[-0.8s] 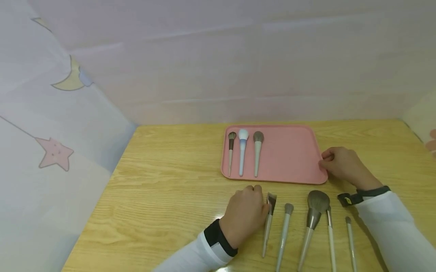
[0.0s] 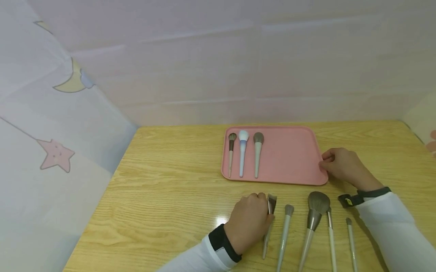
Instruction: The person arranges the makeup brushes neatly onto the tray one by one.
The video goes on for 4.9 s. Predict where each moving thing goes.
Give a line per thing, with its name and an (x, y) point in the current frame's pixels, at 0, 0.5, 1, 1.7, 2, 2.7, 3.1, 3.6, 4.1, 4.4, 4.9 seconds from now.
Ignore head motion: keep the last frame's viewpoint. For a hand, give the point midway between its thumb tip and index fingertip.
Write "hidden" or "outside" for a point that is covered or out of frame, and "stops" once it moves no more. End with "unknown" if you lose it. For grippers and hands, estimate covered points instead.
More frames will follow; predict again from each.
angled flat brush with silver ferrule: (268, 224) (268, 225) (263, 223) (262, 221) (260, 219) (255, 217) (255, 217) (254, 217) (255, 218) (255, 217) (257, 215)
left hand: (271, 213) (273, 220) (269, 218) (267, 217) (266, 217) (263, 218) (263, 219) (263, 219) (263, 219) (264, 219) (265, 216)

